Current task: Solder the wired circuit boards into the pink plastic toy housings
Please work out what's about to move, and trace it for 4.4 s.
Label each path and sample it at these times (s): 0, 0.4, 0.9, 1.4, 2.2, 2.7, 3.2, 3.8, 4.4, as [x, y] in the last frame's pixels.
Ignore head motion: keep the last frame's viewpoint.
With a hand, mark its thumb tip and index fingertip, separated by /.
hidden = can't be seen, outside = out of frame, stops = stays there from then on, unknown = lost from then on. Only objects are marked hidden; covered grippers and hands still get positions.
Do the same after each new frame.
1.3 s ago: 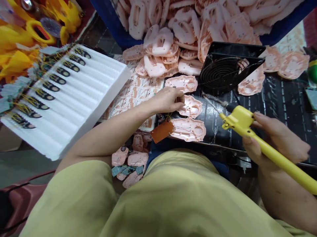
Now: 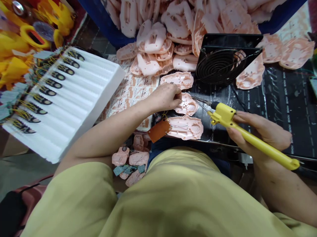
yellow soldering gun: [240, 130] [226, 129] [236, 130] [238, 132] [221, 134] [239, 133] [223, 134] [240, 133] [237, 136]
left hand: [177, 101]/[178, 102] [177, 102]/[178, 103] [176, 101]/[178, 102] [177, 99]/[178, 100] [177, 107]/[175, 108] stops
right hand: [224, 127]/[236, 111] [213, 130]/[219, 123] [224, 128]/[236, 115] [225, 130]/[239, 115] [209, 134]/[215, 134] [224, 130]/[237, 117] [213, 134]/[218, 124] [225, 131]/[242, 118] [225, 133]/[235, 121]

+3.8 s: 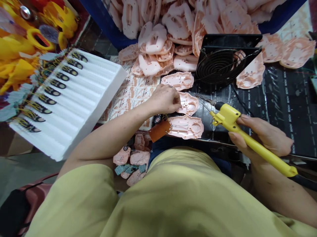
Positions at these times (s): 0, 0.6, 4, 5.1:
yellow soldering gun: [241, 132] [237, 135] [231, 130] [239, 124]
pink toy housing: [177, 81] [177, 81] [177, 81] [176, 89]
wired circuit board with speaker: [158, 118] [159, 119] [113, 154] hidden
right hand: [226, 130]/[242, 117] [226, 132]/[235, 119] [224, 127]/[225, 124] [222, 126]/[219, 124]

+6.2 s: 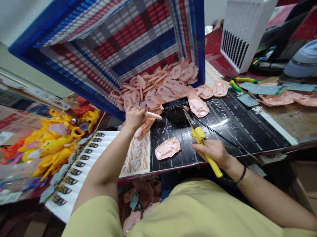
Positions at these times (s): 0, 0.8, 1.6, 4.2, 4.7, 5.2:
yellow soldering gun: [203, 145] [205, 145] outside hidden hidden [193, 141]
pink toy housing: [153, 115] [159, 134] [161, 138] stops
wired circuit board with speaker: hidden hidden hidden hidden [92, 137] [86, 141]
left hand: [144, 113]/[145, 112] [161, 143]/[163, 137] [166, 151]/[167, 138] unknown
right hand: [197, 148]/[193, 147] [198, 149]/[193, 147] outside unknown

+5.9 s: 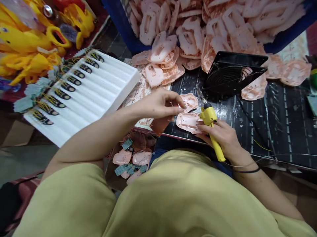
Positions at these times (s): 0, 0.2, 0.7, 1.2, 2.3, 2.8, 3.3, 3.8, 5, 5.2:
yellow soldering gun: [212, 127] [215, 127] [231, 131] [235, 138] [245, 153] [251, 155] [268, 147] [265, 151] [261, 154] [257, 153]
wired circuit board with speaker: [159, 125] [178, 125] [167, 128] [165, 127] [164, 127] [164, 128] hidden hidden hidden hidden
left hand: [188, 114]/[182, 111] [200, 110]/[191, 110] [189, 121]/[190, 122] stops
right hand: [199, 133]/[197, 128] [199, 136]/[200, 128] [210, 136]/[211, 130] unknown

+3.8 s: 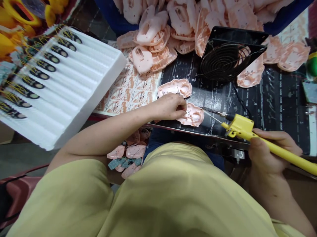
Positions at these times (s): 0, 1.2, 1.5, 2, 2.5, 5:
yellow soldering gun: [258, 138] [254, 141] [250, 140] [252, 144] hidden [216, 117]
left hand: [182, 113]/[182, 114] [180, 113]/[182, 115] [181, 112]/[181, 114] [182, 110]/[182, 111] [182, 112]/[181, 115] [61, 10]/[64, 27]
right hand: [245, 137]/[255, 134] [231, 143]/[241, 138] [229, 141]/[244, 131] [237, 143]/[247, 140] unknown

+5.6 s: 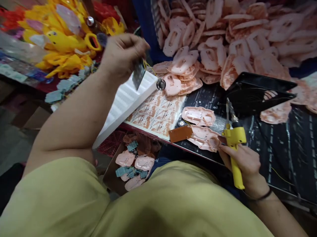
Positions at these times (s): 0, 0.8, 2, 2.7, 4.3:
yellow soldering gun: [235, 148] [273, 160] [255, 156] [261, 155] [259, 143]
wired circuit board with speaker: [138, 72] [180, 123] stops
left hand: [148, 39]/[146, 51] [201, 120]/[198, 119] [202, 120]/[197, 119] [202, 120]/[197, 119] [201, 115]/[200, 116]
right hand: [219, 146]/[220, 147] [246, 166]/[253, 152] [238, 153]/[246, 155] [242, 149]/[252, 143] [243, 144]/[252, 140]

